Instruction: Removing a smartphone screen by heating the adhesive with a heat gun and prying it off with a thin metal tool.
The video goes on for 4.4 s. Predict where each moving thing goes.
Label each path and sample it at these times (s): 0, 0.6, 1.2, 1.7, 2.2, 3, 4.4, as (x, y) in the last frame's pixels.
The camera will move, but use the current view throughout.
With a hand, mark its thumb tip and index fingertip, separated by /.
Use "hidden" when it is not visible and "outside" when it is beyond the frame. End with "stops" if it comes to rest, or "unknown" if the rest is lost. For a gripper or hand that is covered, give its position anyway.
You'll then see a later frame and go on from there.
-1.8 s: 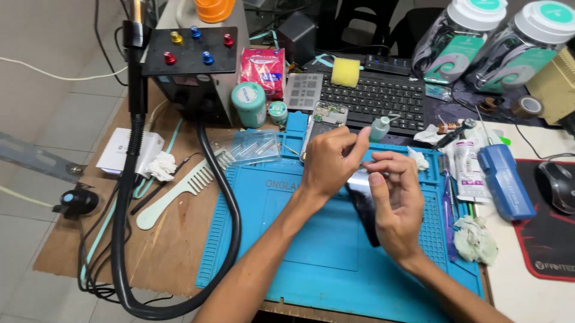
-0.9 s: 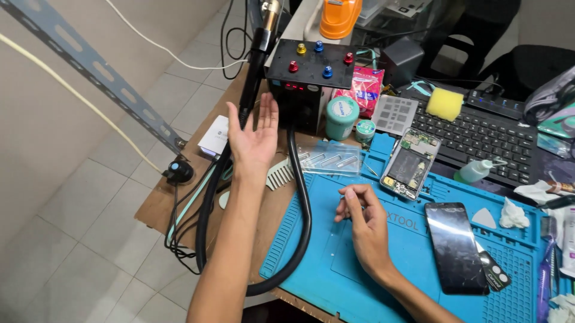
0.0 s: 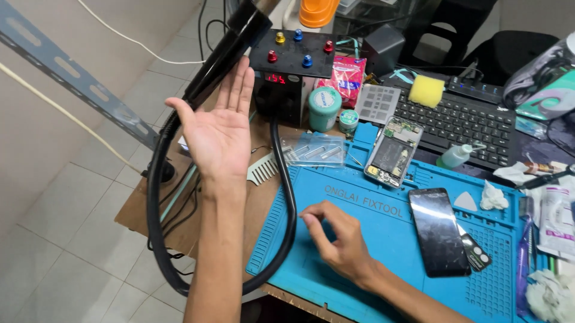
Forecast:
black heat gun wand with hose: (225, 56) (285, 77) (400, 139) (462, 125) (474, 154) (473, 156) (466, 135)
cracked black smartphone screen: (438, 231) (441, 223) (447, 215) (468, 223) stops
left hand: (164, 98)/(225, 65) (242, 101)/(259, 86) (351, 142)/(349, 129) (494, 94)/(469, 125) (537, 150)/(482, 180) (522, 151)/(481, 185) (512, 139)/(467, 163)
right hand: (308, 217)/(302, 218) (407, 234)/(431, 209) (421, 235)/(427, 184) (470, 211)/(474, 202) (525, 214)/(500, 205) (526, 207)/(497, 202) (535, 203)/(503, 202)

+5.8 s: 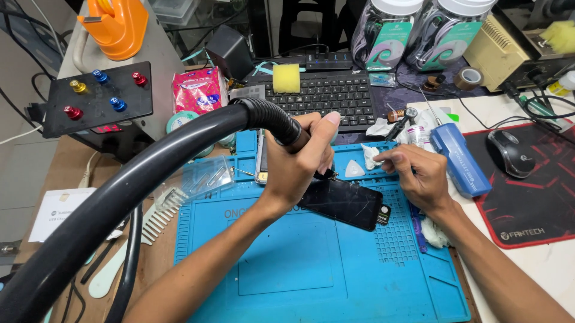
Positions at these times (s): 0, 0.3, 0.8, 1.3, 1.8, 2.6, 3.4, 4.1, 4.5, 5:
black heat gun wand with hose: (297, 142) (294, 136) (289, 125) (286, 126) (296, 138) (305, 147) (291, 130) (292, 127) (295, 129) (298, 134)
left hand: (338, 116)/(322, 161) (336, 114)/(314, 159) (325, 109)/(301, 150) (326, 107)/(304, 149) (333, 112)/(320, 156) (344, 120)/(334, 162) (334, 112)/(313, 155) (329, 113)/(299, 148) (331, 115)/(302, 149) (339, 120)/(309, 157)

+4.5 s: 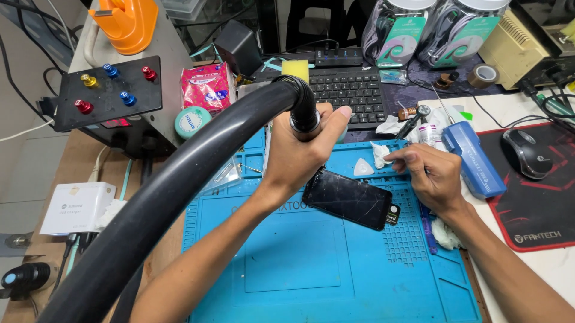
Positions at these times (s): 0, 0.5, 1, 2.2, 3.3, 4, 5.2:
black heat gun wand with hose: (305, 126) (308, 131) (309, 134) (306, 128) (310, 124) (307, 129) (324, 178)
left hand: (343, 112)/(312, 147) (351, 117)/(320, 155) (354, 115)/(330, 157) (344, 114)/(320, 150) (346, 116)/(318, 148) (346, 117)/(321, 152) (372, 175)/(342, 208)
right hand: (409, 148)/(388, 158) (410, 149)/(388, 159) (411, 149)/(387, 158) (408, 149)/(386, 160) (408, 148)/(386, 158) (410, 149)/(386, 159) (398, 158)/(379, 165)

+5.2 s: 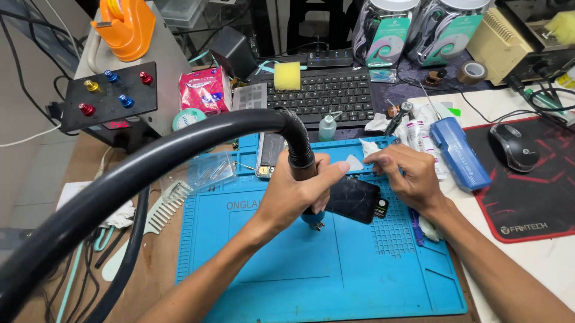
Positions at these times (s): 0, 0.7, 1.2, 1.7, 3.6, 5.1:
black heat gun wand with hose: (304, 170) (287, 145) (307, 124) (287, 106) (293, 106) (296, 107)
left hand: (349, 168)/(321, 199) (328, 124)/(313, 168) (350, 112)/(327, 151) (330, 95)/(308, 133) (335, 102)/(308, 136) (337, 102)/(311, 138)
right hand: (381, 153)/(365, 161) (370, 161)/(356, 171) (383, 157)/(365, 167) (386, 158)/(366, 165) unknown

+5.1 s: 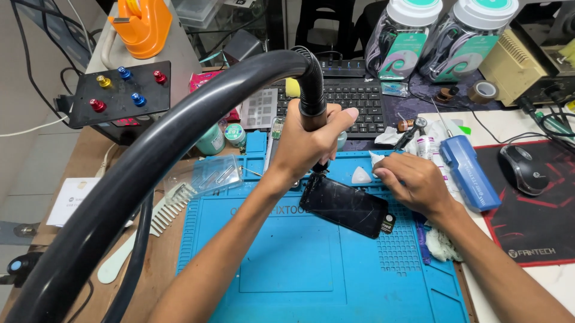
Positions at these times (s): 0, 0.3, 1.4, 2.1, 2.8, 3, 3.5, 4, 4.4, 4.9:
black heat gun wand with hose: (314, 118) (311, 117) (319, 125) (318, 125) (318, 120) (321, 120) (316, 119) (322, 127) (325, 131) (320, 123)
left hand: (356, 116)/(327, 151) (351, 113)/(323, 146) (362, 122)/(332, 156) (362, 121)/(334, 156) (356, 117)/(328, 150) (358, 121)/(329, 151) (354, 118)/(327, 150) (364, 123)/(334, 156) (368, 126)/(339, 160) (359, 120)/(332, 153)

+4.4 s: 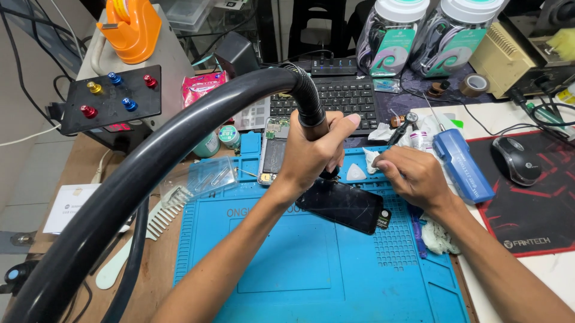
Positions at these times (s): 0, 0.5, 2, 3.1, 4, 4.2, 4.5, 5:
black heat gun wand with hose: (315, 128) (309, 121) (309, 118) (316, 131) (320, 135) (318, 132) (316, 128) (313, 123)
left hand: (358, 122)/(330, 157) (349, 116)/(322, 151) (346, 118)/(321, 149) (361, 123)/(330, 158) (364, 127)/(336, 160) (363, 125)/(333, 159) (357, 123)/(328, 155) (352, 119)/(322, 151)

